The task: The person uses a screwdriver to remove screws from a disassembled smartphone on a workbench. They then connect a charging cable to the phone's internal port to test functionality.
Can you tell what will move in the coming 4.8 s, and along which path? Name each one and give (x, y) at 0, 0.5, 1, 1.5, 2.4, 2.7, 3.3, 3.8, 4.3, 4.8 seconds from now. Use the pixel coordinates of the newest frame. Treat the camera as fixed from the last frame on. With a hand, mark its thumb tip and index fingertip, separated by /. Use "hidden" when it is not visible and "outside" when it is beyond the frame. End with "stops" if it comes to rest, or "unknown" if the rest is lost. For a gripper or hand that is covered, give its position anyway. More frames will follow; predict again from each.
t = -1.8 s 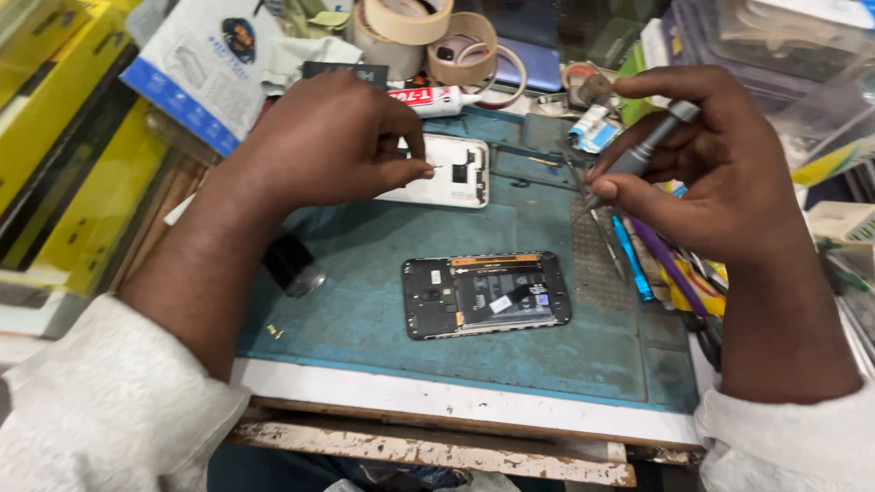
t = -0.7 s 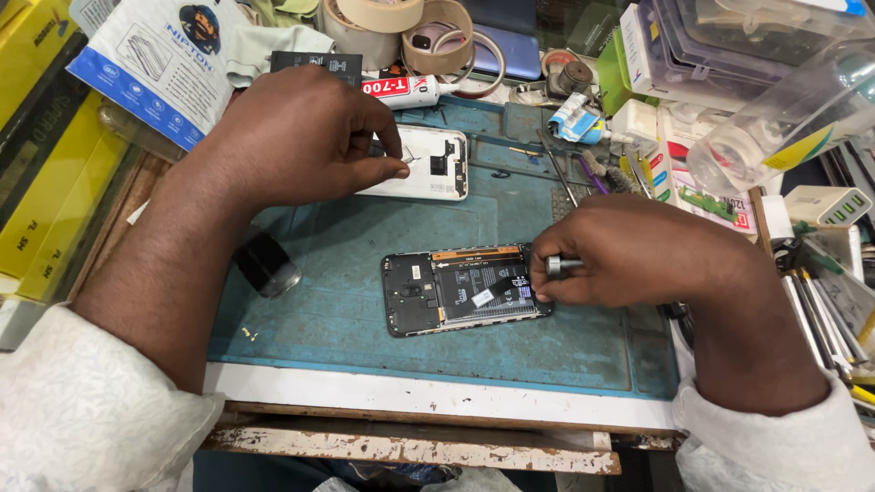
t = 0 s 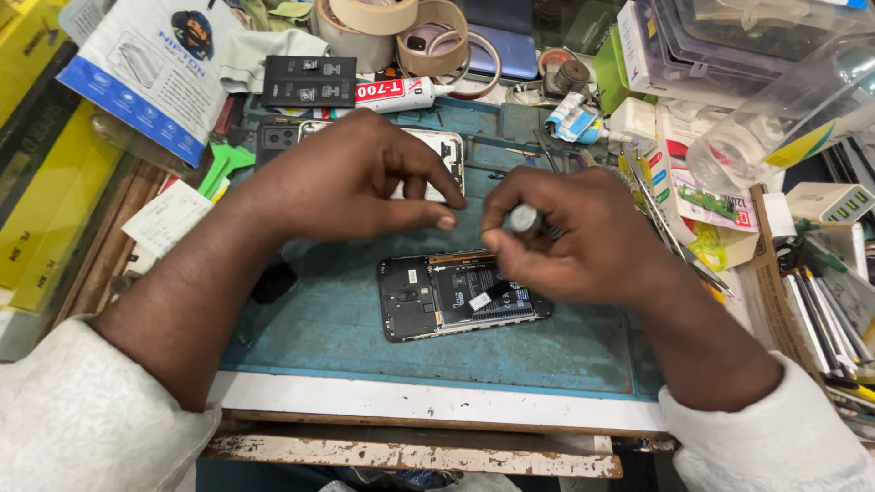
grey precision screwdriver: (522, 223) (530, 214) (575, 167) (551, 160) (543, 153) (539, 160) (533, 157) (524, 158) (520, 165) (472, 197)
left hand: (444, 228)/(454, 211) (468, 225)/(474, 213) (405, 121)/(412, 131) (431, 152)/(430, 141) (437, 174)/(440, 169) (433, 179)/(438, 178) (435, 195)/(445, 186) (433, 207)/(445, 198) (436, 216)/(446, 203) (410, 171)/(401, 157)
right hand: (488, 244)/(499, 228) (484, 227)/(500, 203) (525, 153)/(511, 147) (526, 171)/(542, 132) (510, 172)/(564, 115) (511, 175)/(555, 105) (504, 179)/(551, 109) (499, 184)/(549, 86) (496, 193)/(538, 93) (460, 228)/(472, 129)

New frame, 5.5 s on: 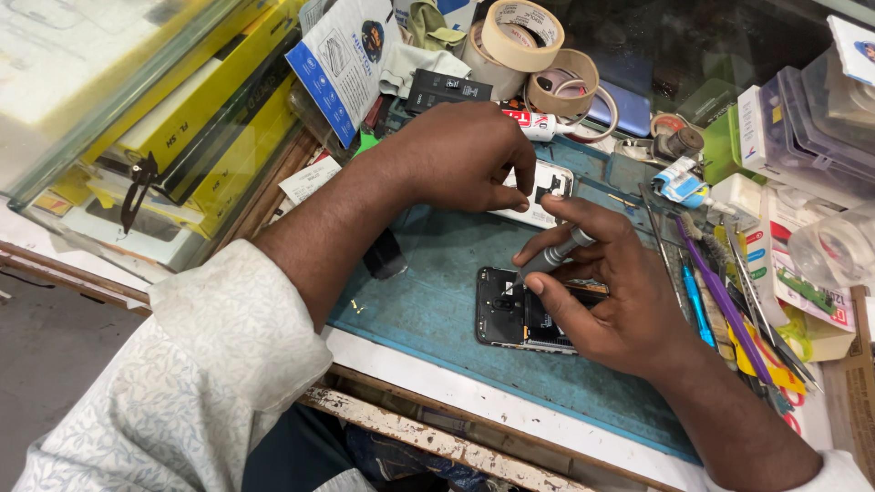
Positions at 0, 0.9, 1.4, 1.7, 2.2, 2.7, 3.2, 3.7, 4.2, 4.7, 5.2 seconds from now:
grey precision screwdriver: (551, 256) (549, 266) (550, 266) (549, 258) (549, 260) (553, 265) (654, 281) (637, 325) (628, 285) (629, 275) (716, 239)
left hand: (513, 205)/(518, 192) (510, 204)/(517, 192) (511, 205)/(517, 189) (511, 204)/(518, 187) (513, 202)/(519, 187) (513, 204)/(517, 187) (504, 208)/(510, 193) (502, 205)/(504, 186) (530, 254)/(537, 236) (573, 252)/(579, 249) (549, 228)/(562, 231)
right hand: (534, 283)/(548, 202) (525, 292)/(534, 221) (537, 285)/(538, 219) (535, 285)/(545, 208) (538, 282)/(540, 212) (537, 289)/(540, 221) (661, 308)/(612, 271) (630, 355)/(626, 332) (606, 301)/(612, 283) (606, 286)/(622, 251) (691, 233)/(667, 229)

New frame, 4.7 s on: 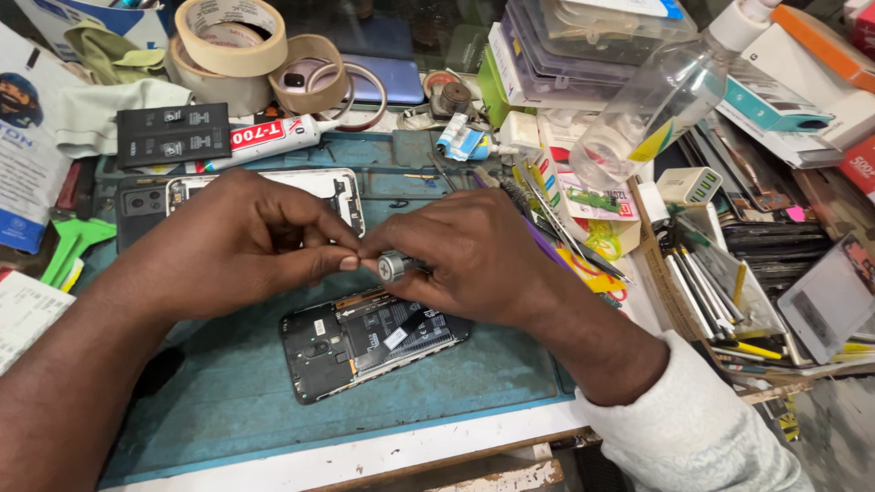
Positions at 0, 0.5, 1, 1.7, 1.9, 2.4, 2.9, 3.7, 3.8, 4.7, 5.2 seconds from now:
grey precision screwdriver: (396, 267) (435, 204) (436, 210) (429, 212) (428, 215) (414, 209) (408, 204) (468, 214) (470, 209) (498, 196) (497, 201)
left hand: (347, 265)/(358, 257) (315, 251)/(328, 249) (320, 246)/(339, 241) (328, 242)/(342, 246) (333, 243)/(342, 248) (328, 240)/(332, 242) (338, 264)/(349, 261) (319, 319)/(304, 255) (347, 367)/(337, 267) (369, 405)/(355, 295) (368, 419)/(358, 298)
right hand: (385, 285)/(373, 249) (404, 211)/(395, 212) (419, 208)/(395, 215) (429, 207)/(397, 209) (420, 217)/(388, 215) (393, 239)/(395, 164) (386, 240)/(416, 137) (450, 246)/(438, 196) (451, 230)/(441, 184) (471, 205)/(474, 153) (472, 210)/(473, 155)

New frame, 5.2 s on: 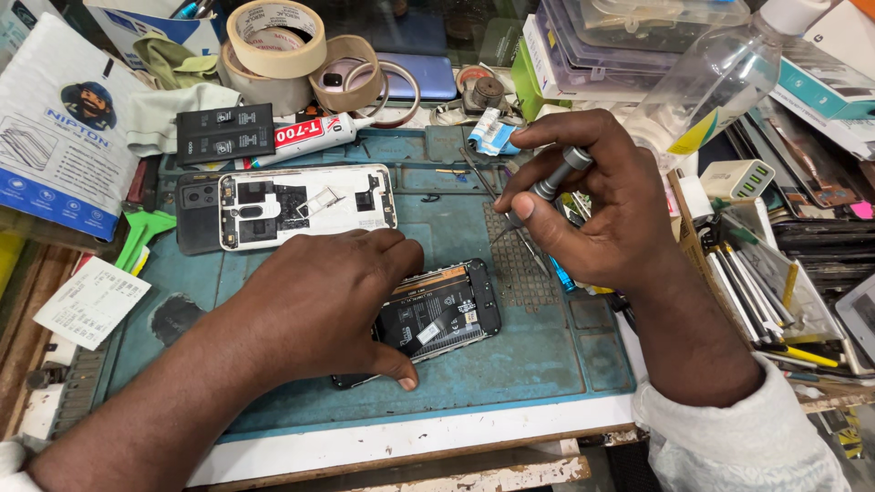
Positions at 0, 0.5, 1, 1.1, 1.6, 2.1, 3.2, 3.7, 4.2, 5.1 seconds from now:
grey precision screwdriver: (547, 187) (517, 205) (507, 237) (505, 237) (501, 243) (509, 241) (503, 248) (496, 248) (489, 251) (495, 248)
left hand: (405, 397)/(400, 280) (412, 389)/(406, 285) (389, 326)/(380, 255) (364, 287)/(360, 235) (353, 265)/(350, 224) (343, 261)/(347, 224) (338, 258)/(341, 221) stops
right hand: (520, 196)/(524, 140) (492, 220)/(491, 160) (490, 261)/(477, 219) (488, 261)/(478, 219) (484, 267)/(471, 224) (492, 274)/(477, 222) (477, 294)/(462, 240) (475, 283)/(452, 233) (487, 275)/(441, 208) (475, 282)/(447, 231)

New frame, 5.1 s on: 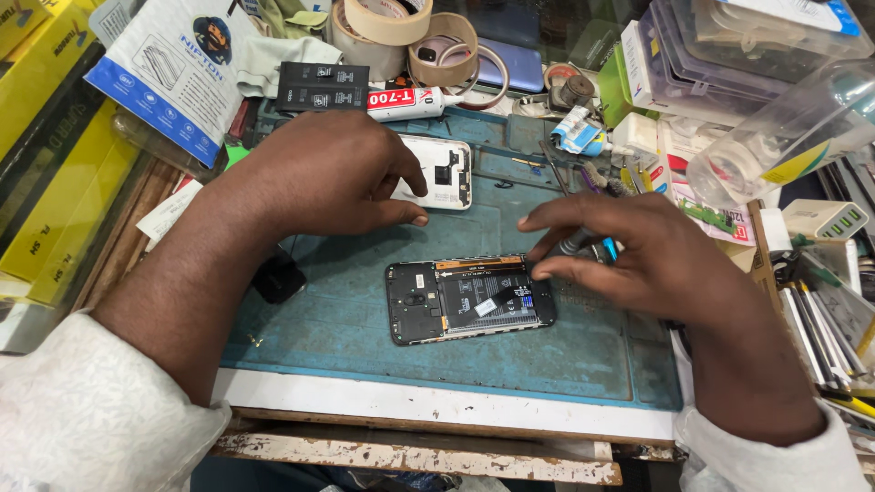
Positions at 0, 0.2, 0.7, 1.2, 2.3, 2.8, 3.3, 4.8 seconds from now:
grey precision screwdriver: (569, 246) (567, 249) (564, 245) (564, 207) (574, 232) stops
black smartphone with exposed battery: (470, 299) (470, 299) (470, 299) (470, 299) (475, 294) (505, 236) (511, 202) (456, 94)
left hand: (411, 224)/(417, 190) (411, 224)/(417, 192) (407, 230)/(414, 199) (426, 245)/(423, 209) (442, 344)/(469, 246) (452, 269)/(467, 237) (452, 211)/(482, 173) (420, 167)/(431, 14)
right hand: (541, 276)/(524, 221) (552, 277)/(522, 225) (556, 271)/(532, 219) (557, 231)/(554, 172) (512, 278)/(509, 256) (546, 237)/(553, 212) (580, 226)/(580, 197) (559, 161)/(559, 140)

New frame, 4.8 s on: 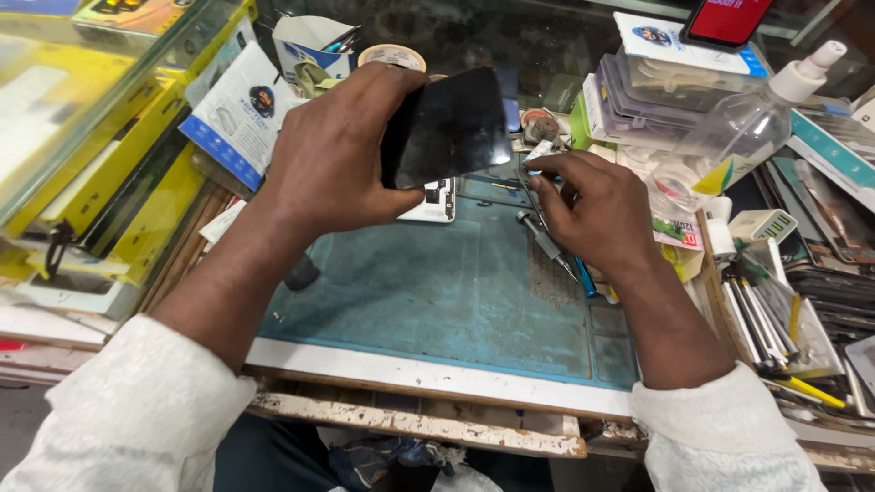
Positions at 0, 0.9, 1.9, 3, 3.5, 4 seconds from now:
black smartphone with exposed battery: (437, 130) (79, 476) outside outside outside outside
left hand: (417, 185)/(423, 75) outside/(44, 465) outside outside outside outside
right hand: (532, 183)/(532, 166) (537, 272)/(524, 254) (208, 490)/outside outside/(19, 421) outside outside

